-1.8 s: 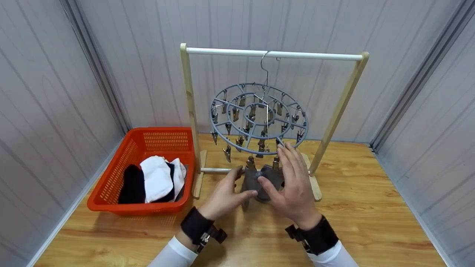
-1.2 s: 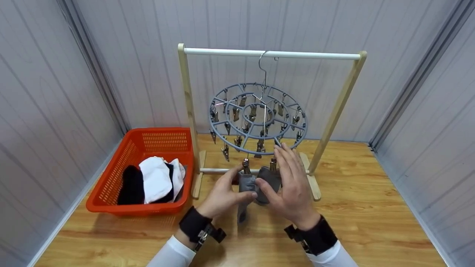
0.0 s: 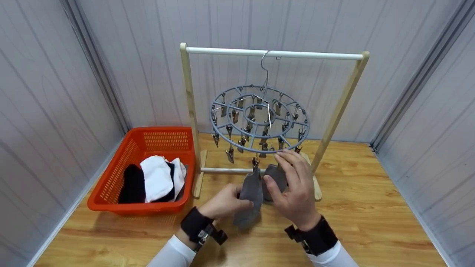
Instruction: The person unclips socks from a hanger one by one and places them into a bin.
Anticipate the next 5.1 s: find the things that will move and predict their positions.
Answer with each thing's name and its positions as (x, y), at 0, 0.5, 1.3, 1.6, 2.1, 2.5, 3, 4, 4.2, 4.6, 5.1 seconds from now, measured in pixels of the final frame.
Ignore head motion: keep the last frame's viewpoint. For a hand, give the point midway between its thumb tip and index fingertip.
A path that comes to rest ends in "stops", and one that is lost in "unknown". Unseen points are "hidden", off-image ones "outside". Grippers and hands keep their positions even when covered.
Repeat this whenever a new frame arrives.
gray sock: (251, 198) (252, 196) (252, 201) (254, 201) (254, 201) (254, 200) (254, 200) (243, 195) (241, 194) (230, 187) (213, 182)
left hand: (251, 202) (256, 199) (256, 199) (257, 198) (256, 199) (257, 197) (257, 196) (247, 189) (245, 186) (234, 179) (217, 170)
right hand: (268, 164) (263, 165) (266, 162) (266, 162) (264, 165) (266, 165) (266, 166) (269, 164) (269, 164) (276, 160) (286, 152)

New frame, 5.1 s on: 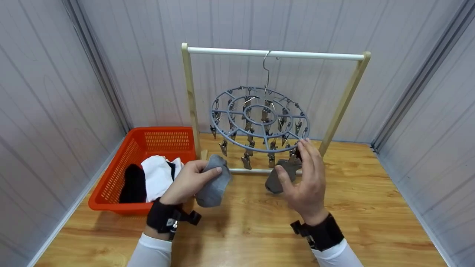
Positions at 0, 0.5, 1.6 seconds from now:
gray sock: (214, 182) (198, 175) (170, 174)
left hand: (217, 171) (198, 156) (168, 156)
right hand: (287, 154) (283, 154) (271, 160)

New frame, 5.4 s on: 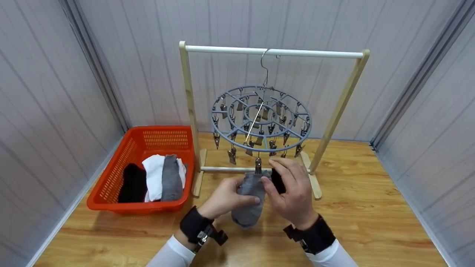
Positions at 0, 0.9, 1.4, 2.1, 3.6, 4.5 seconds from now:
gray sock: (250, 199) (255, 202) (256, 204) (255, 202) (244, 206) (230, 196)
left hand: (255, 192) (261, 197) (262, 198) (260, 197) (255, 200) (238, 188)
right hand: (264, 168) (266, 161) (266, 162) (265, 163) (266, 164) (274, 161)

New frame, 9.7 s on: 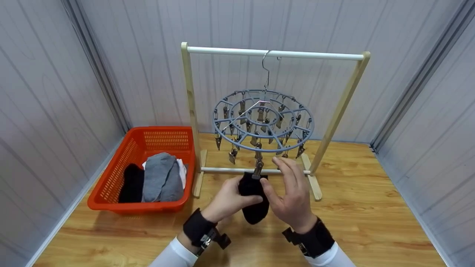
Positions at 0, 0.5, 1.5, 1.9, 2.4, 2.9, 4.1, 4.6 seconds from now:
black sock: (254, 197) (256, 199) (258, 199) (259, 201) (258, 201) (258, 203) (248, 195) (224, 184)
left hand: (258, 189) (262, 193) (263, 196) (263, 196) (263, 197) (263, 199) (252, 190) (229, 177)
right hand: (266, 167) (263, 163) (263, 163) (265, 164) (264, 165) (266, 164) (270, 163) (279, 158)

